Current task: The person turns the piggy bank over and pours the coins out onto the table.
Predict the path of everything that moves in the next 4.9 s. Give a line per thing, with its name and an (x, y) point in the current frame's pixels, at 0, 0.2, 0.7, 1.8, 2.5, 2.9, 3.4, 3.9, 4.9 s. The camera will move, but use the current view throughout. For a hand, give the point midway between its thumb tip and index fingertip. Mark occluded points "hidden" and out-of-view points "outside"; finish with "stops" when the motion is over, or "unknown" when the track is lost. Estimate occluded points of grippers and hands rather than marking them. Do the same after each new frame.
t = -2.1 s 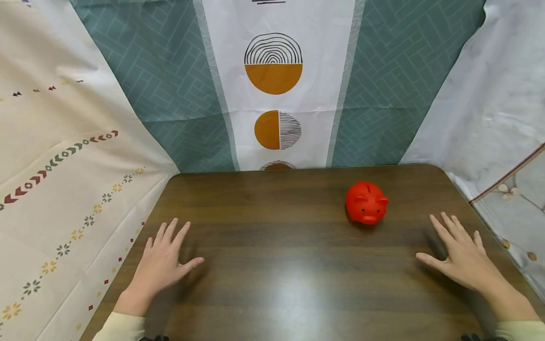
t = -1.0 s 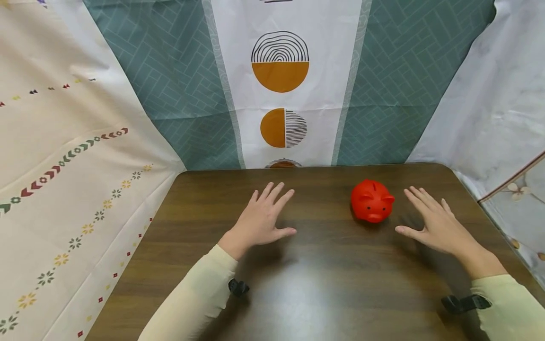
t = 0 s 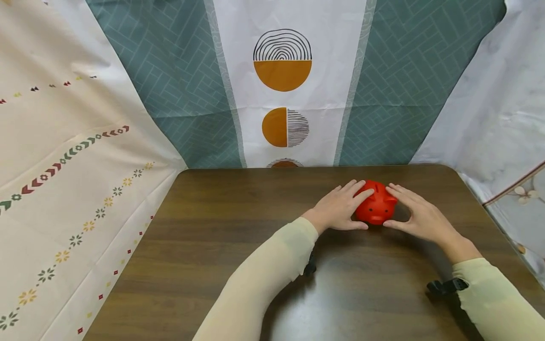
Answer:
red piggy bank: (374, 203) (375, 203) (370, 203) (336, 202) (307, 204) (297, 206) stops
left hand: (369, 209) (371, 209) (366, 208) (332, 206) (301, 209) (292, 212) (289, 214) (289, 215) (290, 206)
right hand: (384, 208) (384, 208) (378, 208) (342, 206) (311, 207) (302, 211) (299, 213) (299, 214) (305, 205)

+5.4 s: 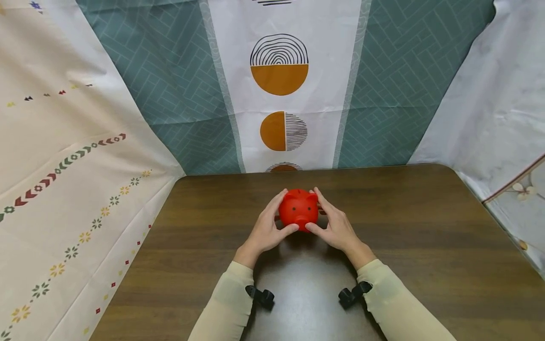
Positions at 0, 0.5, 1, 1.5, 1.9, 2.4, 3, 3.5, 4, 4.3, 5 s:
red piggy bank: (298, 209) (298, 208) (299, 209) (301, 211) (302, 212) (301, 209) (302, 211) (307, 213) (310, 214) stops
left hand: (291, 208) (290, 205) (292, 206) (298, 212) (299, 212) (297, 209) (298, 209) (301, 213) (302, 213) (305, 214) (308, 223)
right hand: (308, 207) (304, 210) (304, 210) (306, 209) (307, 207) (307, 208) (306, 218) (311, 216) (314, 212) (316, 211) (319, 208)

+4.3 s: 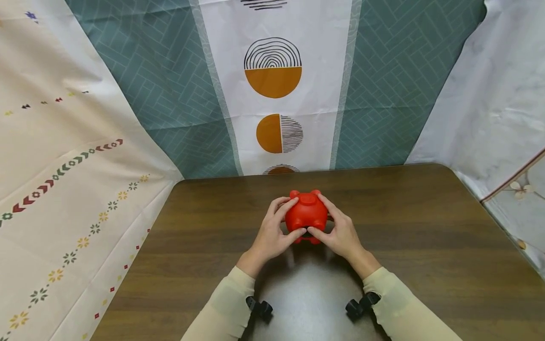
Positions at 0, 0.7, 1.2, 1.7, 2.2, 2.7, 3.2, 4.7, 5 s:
round black stopper: hidden (309, 229) (304, 222) stops
right hand: (311, 212) (314, 210) (309, 213) (306, 217) (307, 217) (308, 216) (303, 218) (302, 222) (301, 222)

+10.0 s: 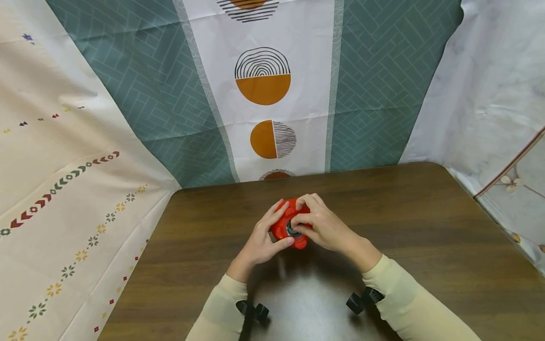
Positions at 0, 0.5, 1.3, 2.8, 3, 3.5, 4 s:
round black stopper: (294, 227) (293, 228) (292, 230) (293, 227) (293, 227) (299, 225) (327, 227)
right hand: (291, 230) (291, 231) (289, 232) (290, 230) (290, 230) (297, 228) (323, 230)

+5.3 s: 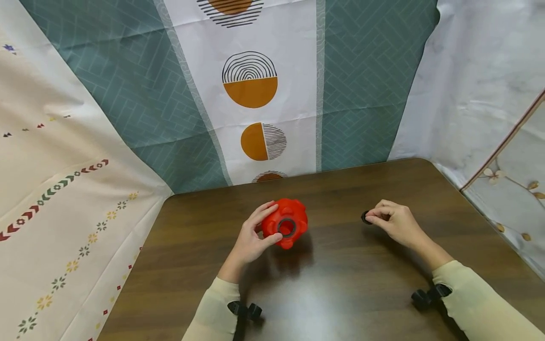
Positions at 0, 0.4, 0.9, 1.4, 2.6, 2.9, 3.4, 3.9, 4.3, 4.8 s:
right hand: (366, 220) (367, 217) (369, 217) (370, 218) (328, 207) (300, 211) (291, 210) (288, 212) (288, 214) (282, 221)

